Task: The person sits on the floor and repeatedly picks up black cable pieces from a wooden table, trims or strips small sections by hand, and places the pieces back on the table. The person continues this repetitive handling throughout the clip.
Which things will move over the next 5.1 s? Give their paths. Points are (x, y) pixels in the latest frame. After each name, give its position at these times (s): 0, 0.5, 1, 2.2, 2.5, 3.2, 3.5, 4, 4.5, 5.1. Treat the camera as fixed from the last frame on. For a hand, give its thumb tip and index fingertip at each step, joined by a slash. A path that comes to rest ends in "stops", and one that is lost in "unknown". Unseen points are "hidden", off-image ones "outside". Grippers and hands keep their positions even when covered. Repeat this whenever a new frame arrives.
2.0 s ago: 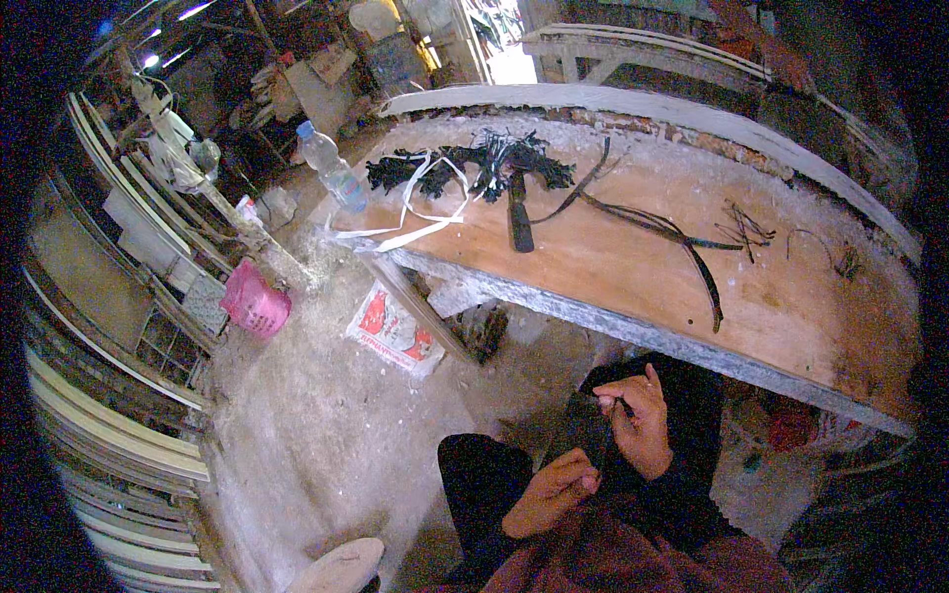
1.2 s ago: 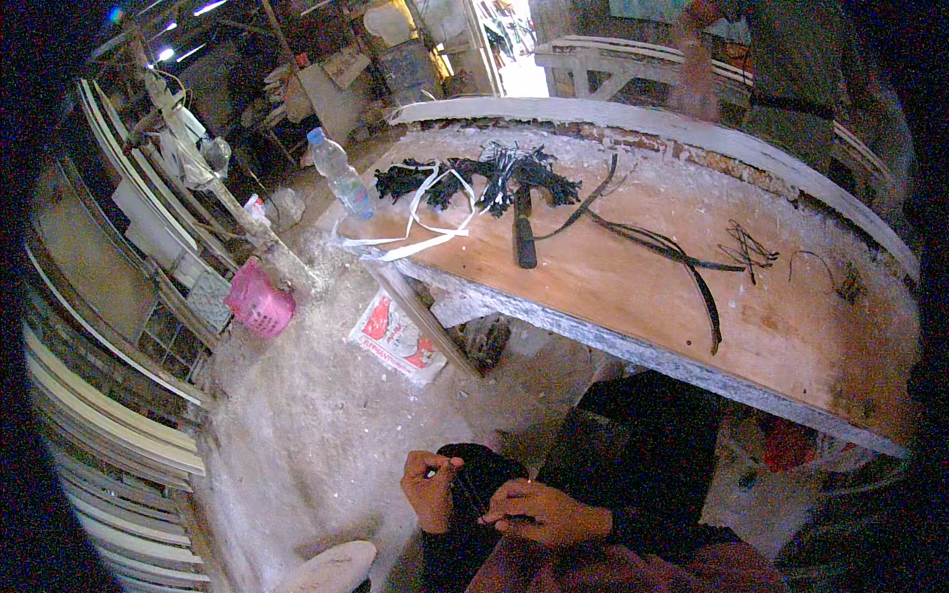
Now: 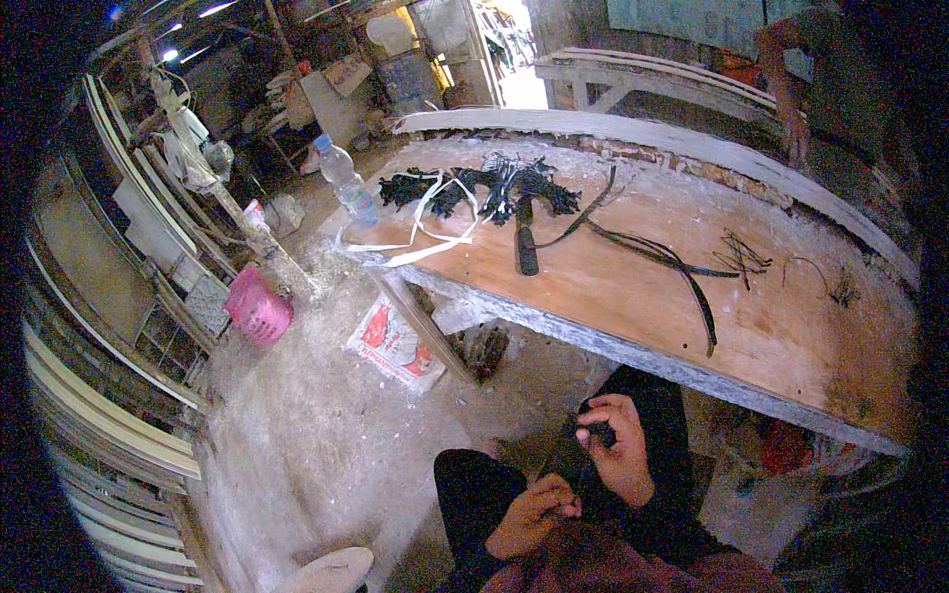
black rubber strip: (581, 471) (572, 473) (491, 481) (675, 276) stops
black rubber strip: (663, 259) (663, 259) (663, 259) (679, 267) (662, 261) (669, 416) (614, 442) (555, 358) (511, 392) (525, 391)
left hand: (579, 515)/(581, 509) (577, 519)/(566, 512) (460, 462)/(461, 463) (650, 276)/(651, 246) (667, 277)/(666, 266) (606, 418)/(615, 408) (550, 446)/(557, 436) (564, 437)/(564, 437) (544, 442)/(546, 440) (549, 447)/(546, 444)
right hand: (578, 434)/(582, 427) (574, 433)/(577, 428) (525, 508)/(525, 497) (728, 287)/(727, 269) (703, 284)/(707, 280) (771, 415)/(758, 404) (730, 437)/(720, 401) (616, 429)/(621, 422) (561, 443)/(562, 437) (561, 443)/(563, 440)

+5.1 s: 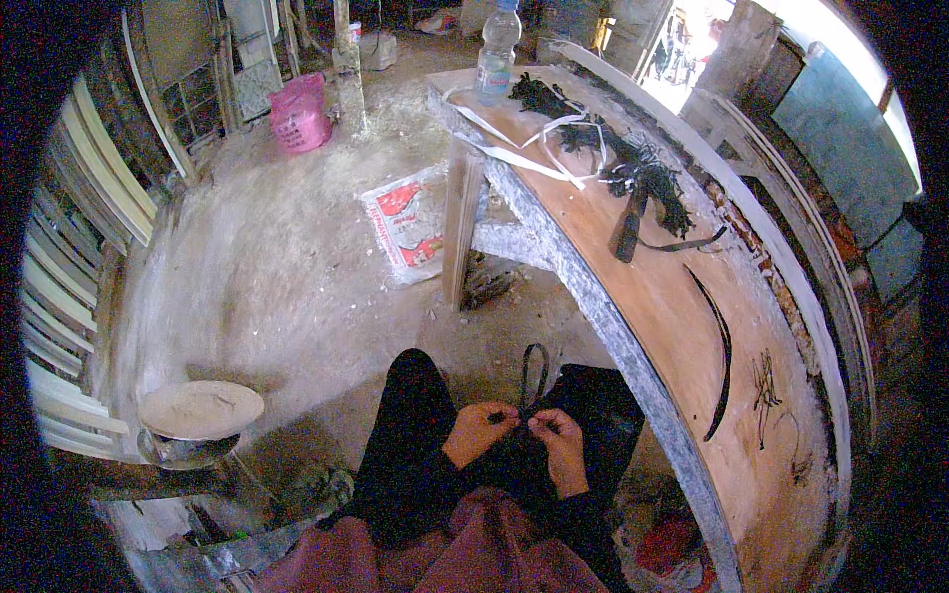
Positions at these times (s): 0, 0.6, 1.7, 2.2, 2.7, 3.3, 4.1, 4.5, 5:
black rubber strip: (535, 356) (517, 356) (497, 357) (478, 385) (482, 383) (515, 418) (543, 386) (535, 396) (521, 414)
right hand: (530, 424)/(531, 422) (522, 424)/(526, 424) (505, 436)/(505, 422) (529, 418)/(531, 419) (523, 425)/(525, 419) (521, 427)/(517, 422) (534, 430)/(538, 425) (527, 425)/(531, 423) (525, 434)/(522, 431)

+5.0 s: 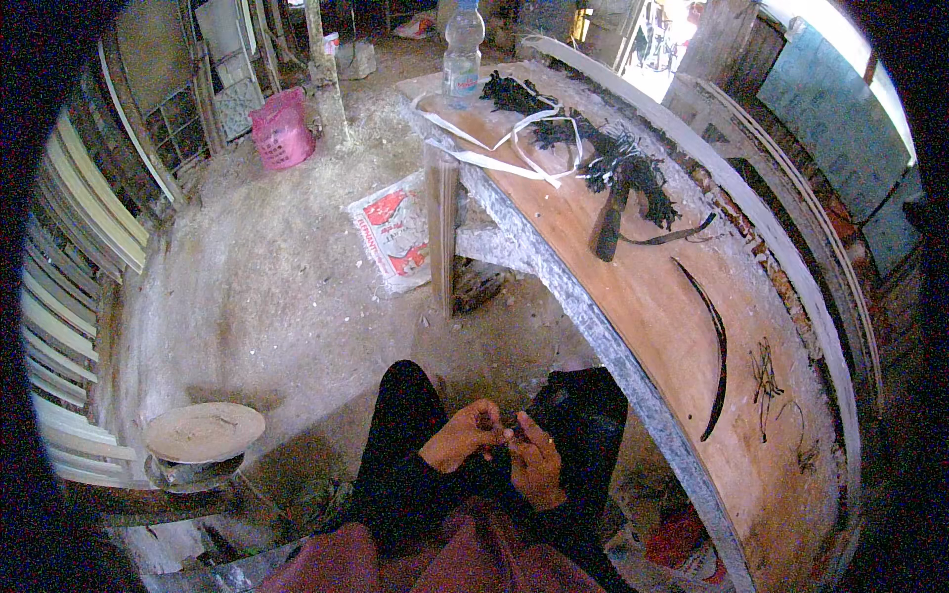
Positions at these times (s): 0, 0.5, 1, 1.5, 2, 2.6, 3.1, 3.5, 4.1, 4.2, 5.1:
left hand: (510, 434)/(497, 426) (506, 435)/(505, 413) (509, 427)/(508, 415) (514, 438)/(515, 427) (513, 435)/(508, 410) (507, 432)/(504, 419) (515, 432)/(511, 416) (522, 429)/(517, 418) (523, 433)/(521, 420) (524, 432)/(521, 421) (495, 422)/(494, 417)
right hand: (515, 442)/(511, 440) (518, 438)/(518, 434) (517, 433)/(520, 430) (522, 430)/(524, 428) (527, 426)/(529, 426) (515, 434)/(520, 427) (523, 434)/(526, 435) (538, 429)/(534, 425) (533, 434)/(531, 424) (531, 435)/(532, 426) (516, 438)/(534, 433)

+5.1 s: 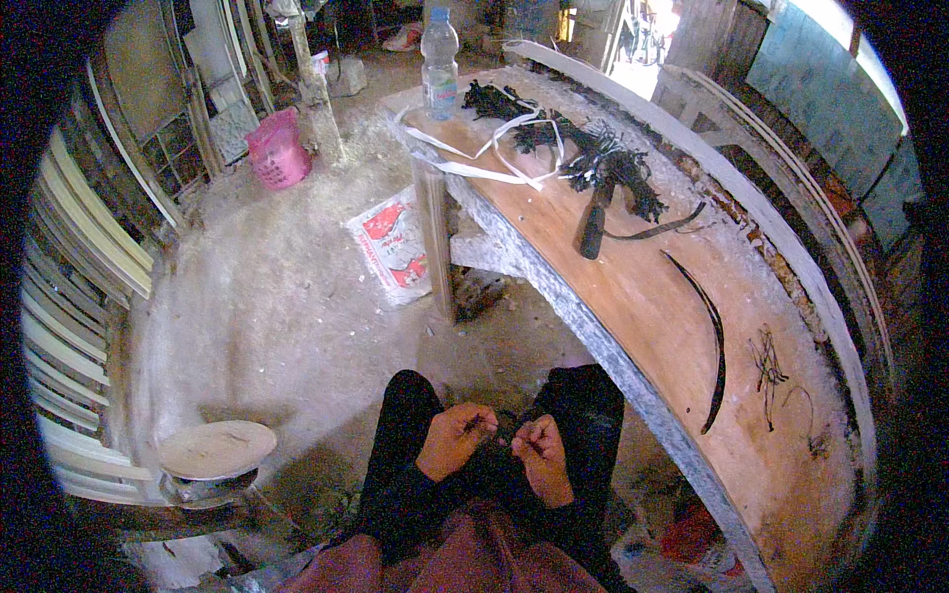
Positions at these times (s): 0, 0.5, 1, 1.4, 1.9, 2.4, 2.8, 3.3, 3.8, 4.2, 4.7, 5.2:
black rubber strip: (504, 430) (512, 435) (504, 445) (501, 449) (498, 497) (501, 532) (510, 488) (514, 460) (502, 460) (508, 497) (353, 474) (352, 489)
left hand: (492, 425)/(491, 420) (507, 448)/(511, 434) (499, 458)/(499, 445) (500, 459)/(497, 450) (494, 508)/(487, 501) (482, 555)/(478, 545) (504, 507)/(516, 477) (498, 470)/(503, 449) (492, 432)/(488, 435) (496, 543)/(484, 538) (327, 449)/(327, 452) (361, 456)/(361, 451)
right hand: (513, 440)/(531, 435) (513, 437)/(525, 434) (507, 448)/(517, 440) (502, 454)/(509, 447) (500, 514)/(506, 506) (509, 556)/(510, 553) (549, 486)/(536, 473) (528, 467)/(535, 454) (517, 500)/(517, 485) (512, 461)/(510, 451) (384, 507)/(382, 491) (356, 537)/(364, 534)

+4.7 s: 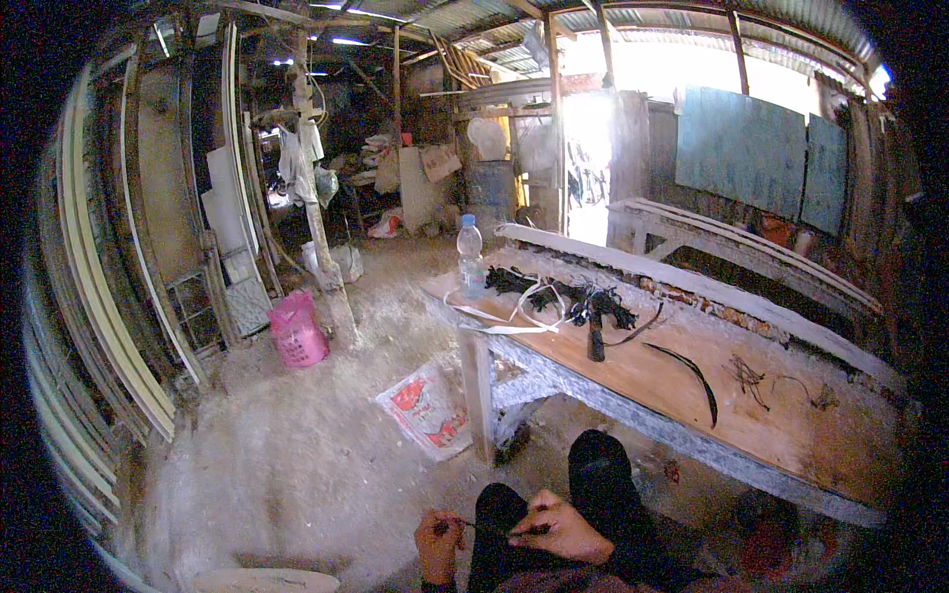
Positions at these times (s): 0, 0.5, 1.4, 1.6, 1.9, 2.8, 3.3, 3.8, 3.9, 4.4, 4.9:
black rubber strip: (486, 528) (488, 539) (532, 467) (521, 484) (525, 492) (498, 494) (555, 488) (516, 485) (495, 498) (547, 490) (514, 493)
left hand: (462, 516)/(458, 522) (483, 523)/(480, 523) (513, 465)/(508, 469) (501, 463)/(499, 469) (509, 478)/(507, 485) (492, 477)/(491, 479) (559, 498)/(552, 497) (502, 479)/(497, 482) (491, 481)/(488, 483) (550, 499)/(543, 502) (494, 487)/(484, 492)
right hand: (517, 542)/(514, 532) (510, 557)/(514, 555) (559, 471)/(558, 468) (551, 502)/(547, 498) (548, 503)/(551, 500) (536, 513)/(534, 510) (560, 476)/(564, 470) (545, 500)/(543, 494) (528, 522)/(522, 516) (544, 481)/(551, 474) (538, 501)/(540, 493)

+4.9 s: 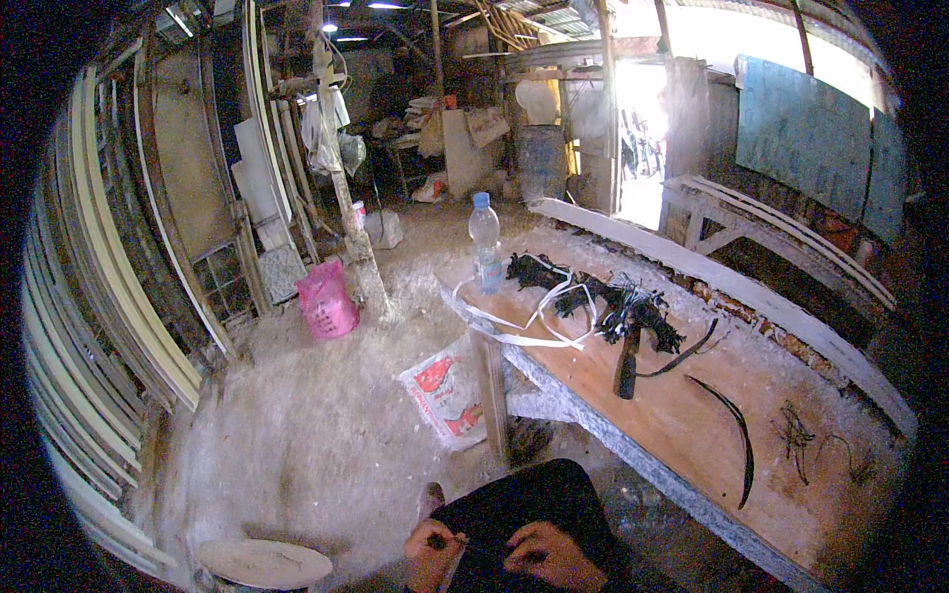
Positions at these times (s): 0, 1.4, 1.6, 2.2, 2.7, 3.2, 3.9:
black rubber strip: (485, 550) (463, 561) (491, 557) (520, 540) (480, 561) (528, 552) (462, 556)
left hand: (468, 536)/(454, 539) (458, 537)/(451, 538) (482, 549)/(481, 551) (506, 554)/(490, 557) (473, 543)/(470, 543) outside (440, 549)/(439, 542)
right hand: (508, 567)/(512, 559) (485, 590)/(480, 584) (505, 585)/(503, 576) (539, 522)/(542, 517) (497, 591)/(495, 583) (521, 526)/(531, 521) (490, 577)/(494, 571)

